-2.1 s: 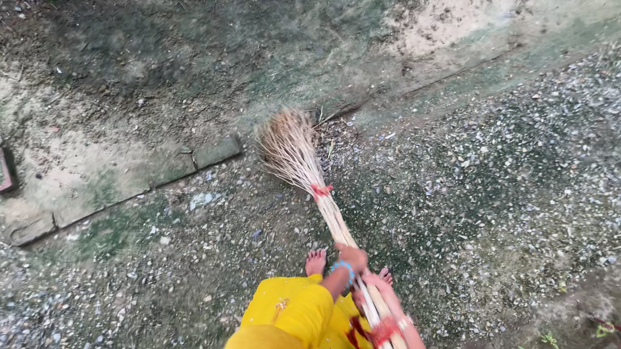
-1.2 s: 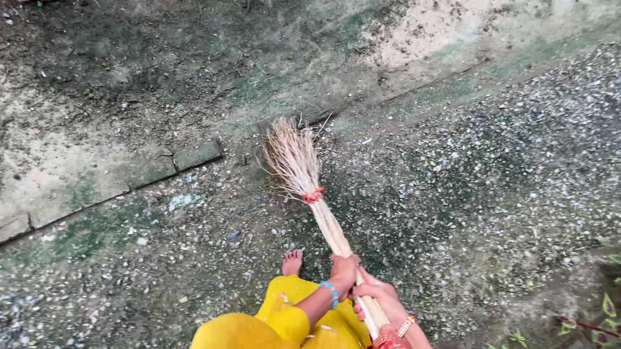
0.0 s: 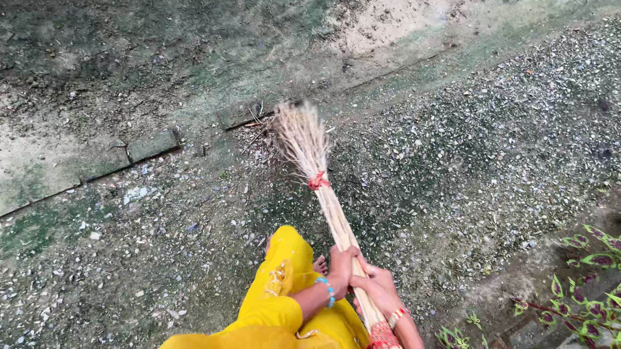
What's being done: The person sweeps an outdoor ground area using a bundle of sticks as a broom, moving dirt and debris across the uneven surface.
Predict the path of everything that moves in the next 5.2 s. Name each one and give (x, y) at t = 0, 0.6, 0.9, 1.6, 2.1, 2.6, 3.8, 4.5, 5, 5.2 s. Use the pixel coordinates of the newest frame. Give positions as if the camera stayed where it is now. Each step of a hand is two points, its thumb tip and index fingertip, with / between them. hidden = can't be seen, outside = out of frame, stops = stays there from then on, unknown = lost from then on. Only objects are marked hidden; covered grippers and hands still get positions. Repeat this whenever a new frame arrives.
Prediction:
stick-bundle broom with red ties: (322, 190) (354, 151) (329, 147) (350, 125) (402, 86) (388, 81) (441, 47) (439, 68) (334, 69) (351, 50)
left hand: (357, 252)/(350, 249) (383, 196)/(378, 197) (368, 202)/(357, 209) (389, 172)/(380, 178) (422, 118)/(428, 123) (432, 119)/(417, 128) (472, 85)/(453, 92) (471, 117)/(451, 114) (386, 104)/(367, 115) (393, 78)/(379, 92)
right hand: (351, 282)/(354, 259) (381, 215)/(378, 209) (378, 225)/(370, 208) (411, 188)/(399, 168) (447, 134)/(441, 126) (462, 139)/(449, 129) (479, 91)/(475, 82) (474, 114)/(467, 113) (407, 107)/(395, 98) (415, 88)/(411, 89)

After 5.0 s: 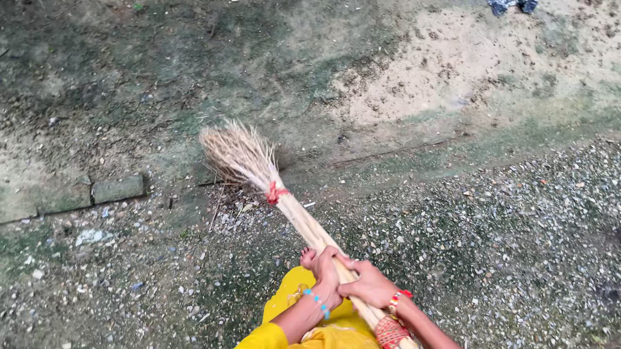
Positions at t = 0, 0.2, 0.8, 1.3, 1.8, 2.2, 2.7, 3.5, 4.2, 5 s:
stick-bundle broom with red ties: (282, 202) (310, 179) (293, 226) (368, 244) (266, 291) (291, 257) (249, 296) (183, 254) (114, 264) (141, 318)
left hand: (334, 252)/(316, 251) (353, 218)/(338, 221) (343, 249)/(348, 248) (411, 280)/(389, 276) (326, 330)/(314, 328) (329, 291)/(317, 286) (296, 331)/(286, 325) (220, 287)/(230, 282) (166, 314)/(154, 307) outside/(188, 348)
right hand: (341, 290)/(338, 261) (360, 262)/(362, 249) (359, 296)/(350, 260) (422, 331)/(414, 320) outside outside/(325, 332) outside outside/(219, 317) outside/(144, 332) outside

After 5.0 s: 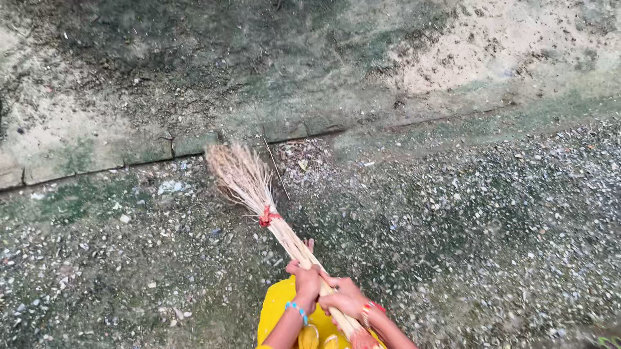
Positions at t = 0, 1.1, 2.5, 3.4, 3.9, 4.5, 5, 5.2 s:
stick-bundle broom with red ties: (274, 223) (291, 203) (412, 206) (436, 135) (337, 139) (413, 59) (409, 35) (366, 85)
left hand: (319, 267)/(304, 261) (332, 249)/(308, 234) (444, 247)/(436, 243) (470, 183)/(444, 167) (378, 174)/(355, 172) (458, 105)/(428, 98) (440, 69)/(415, 64) (400, 109)/(380, 115)
right hand: (328, 307)/(320, 276) (334, 275)/(333, 253) (448, 275)/(444, 271) (476, 201)/(467, 194) (400, 189)/(398, 186) (479, 114)/(470, 95) (458, 69)/(453, 71) (428, 112)/(421, 111)

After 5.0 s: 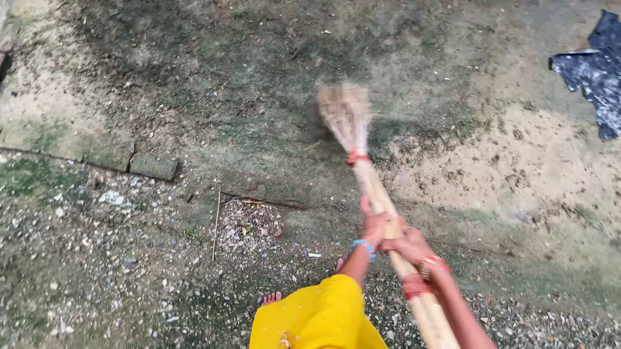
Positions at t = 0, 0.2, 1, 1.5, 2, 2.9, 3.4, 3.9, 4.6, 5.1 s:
stick-bundle broom with red ties: (363, 170) (293, 205) (396, 82) (301, 127) (402, 36) (334, 117) outside (299, 78) outside (287, 6)
left hand: (388, 219)/(367, 197) (321, 245)/(304, 237) (429, 124)/(409, 112) (349, 167)/(332, 173) (456, 76)/(435, 80) (374, 136)/(359, 155) (414, 10)/(395, 19) (344, 102)/(335, 115) (357, 14)/(340, 22) (336, 19)/(324, 36)
right hand: (384, 247)/(386, 239) (329, 279)/(335, 264) (426, 147)/(430, 145) (373, 176)/(368, 159) (473, 98)/(470, 94) (435, 122)/(408, 110) (438, 27)/(437, 27) (379, 92)/(372, 91) (386, 17)/(368, 10) (361, 15)/(351, 18)

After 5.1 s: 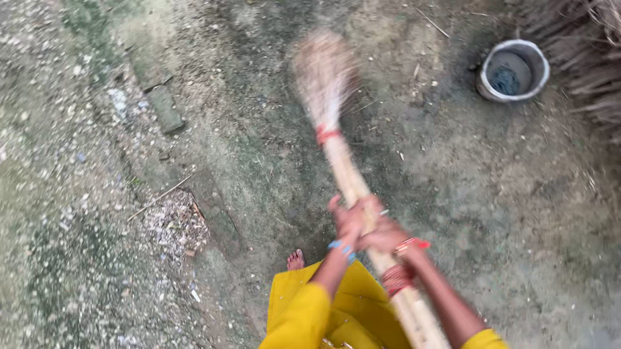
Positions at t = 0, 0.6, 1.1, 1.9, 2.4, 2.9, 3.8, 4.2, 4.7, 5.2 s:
stick-bundle broom with red ties: (335, 149) (289, 171) (295, 151) (245, 155) (181, 201) (178, 141) (163, 111) (145, 121) (50, 20) (77, 108)
left hand: (364, 201)/(346, 196) (345, 207)/(323, 210) (341, 172)/(327, 173) (295, 174)/(284, 180) (267, 202)/(257, 211) (227, 142)/(225, 152) (211, 98)/(215, 88) (216, 88)/(214, 105) outside/(111, 20) (129, 65)/(141, 87)
right hand: (361, 247)/(362, 227) (362, 261)/(346, 210) (347, 220)/(339, 203) (310, 216)/(300, 182) (277, 251)/(257, 197) (250, 158)/(243, 146) (240, 89)/(207, 86) (230, 71)/(191, 58) (135, 5)/outside (138, 30)/(125, 41)

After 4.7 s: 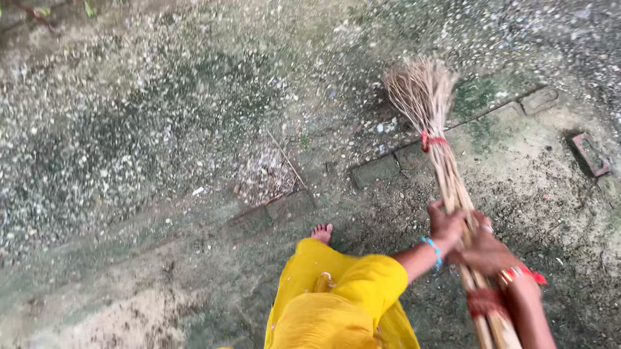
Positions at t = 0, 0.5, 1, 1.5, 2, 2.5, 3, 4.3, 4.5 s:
stick-bundle broom with red ties: (439, 155) (353, 169) (452, 121) (398, 148) (427, 111) (394, 131) (479, 30) outside (434, 20)
left hand: (463, 207)/(444, 197) (397, 213)/(378, 214) (489, 155)/(468, 157) (447, 184)/(426, 188) (458, 143)/(443, 145) (441, 170)/(420, 176) (508, 69)/(486, 72) (512, 3)/(491, 12) (468, 49)/(450, 60)
right hand: (448, 262)/(476, 212) (421, 263)/(416, 230) (517, 205)/(506, 190) (505, 225)/(477, 185) (501, 176)/(489, 166) (501, 197)/(474, 169) (535, 89)/(529, 63) outside (520, 38)/(499, 37)

